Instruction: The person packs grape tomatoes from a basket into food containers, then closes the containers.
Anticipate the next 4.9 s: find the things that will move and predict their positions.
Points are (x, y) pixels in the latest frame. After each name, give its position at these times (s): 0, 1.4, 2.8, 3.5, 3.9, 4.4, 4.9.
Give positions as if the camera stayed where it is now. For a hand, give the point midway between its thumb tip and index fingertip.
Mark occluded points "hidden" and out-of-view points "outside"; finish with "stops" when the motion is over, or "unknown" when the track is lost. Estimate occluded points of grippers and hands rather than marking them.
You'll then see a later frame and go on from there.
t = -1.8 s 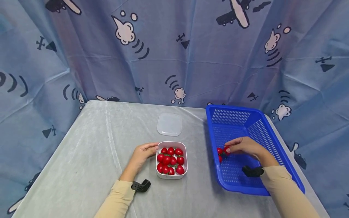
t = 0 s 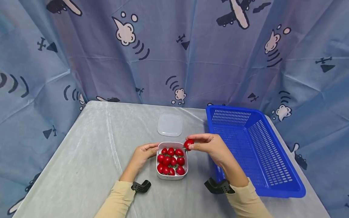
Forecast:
red grape tomato: (189, 145) (175, 164) stops
red grape tomato: (220, 149) (220, 149) (220, 149) (220, 149) (221, 147) (224, 132) (210, 127)
right hand: (194, 142) (179, 162) (226, 133) (227, 140) (224, 145) (228, 131) (216, 125)

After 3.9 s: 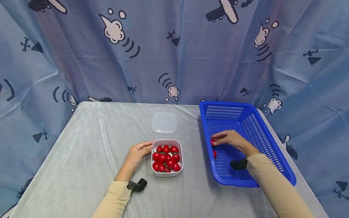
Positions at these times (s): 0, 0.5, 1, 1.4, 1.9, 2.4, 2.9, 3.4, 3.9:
red grape tomato: (214, 142) (217, 128) (201, 123) (191, 128) (181, 131) (175, 135) (170, 147) (169, 149) (170, 150)
right hand: (217, 140) (222, 127) (208, 121) (198, 126) (188, 130) (181, 134) (176, 144) stops

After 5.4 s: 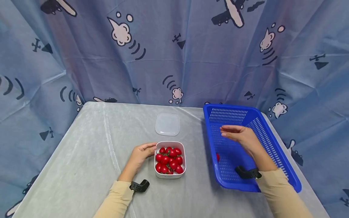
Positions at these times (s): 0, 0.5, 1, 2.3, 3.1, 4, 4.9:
red grape tomato: (218, 157) (218, 157) (218, 157) (199, 133) (167, 143) (161, 149) (161, 148)
left hand: (163, 146) (163, 146) (163, 146) (163, 146) (163, 145) (163, 145) (159, 133)
right hand: (226, 130) (223, 139) (221, 150) (206, 131) (173, 140) (168, 146) (185, 115)

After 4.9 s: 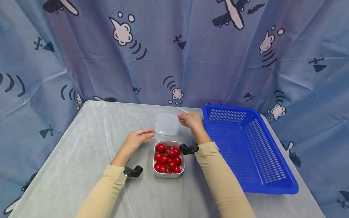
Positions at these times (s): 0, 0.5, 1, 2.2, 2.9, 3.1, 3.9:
translucent square plastic lid: (167, 124) (167, 124) (167, 125) (166, 122) (164, 128) (164, 131) (166, 146)
left hand: (159, 132) (159, 119) (163, 122) (158, 122) (155, 133) (153, 134) (157, 144)
right hand: (185, 115) (186, 122) (184, 125) (185, 125) (186, 128) (185, 129) (186, 140)

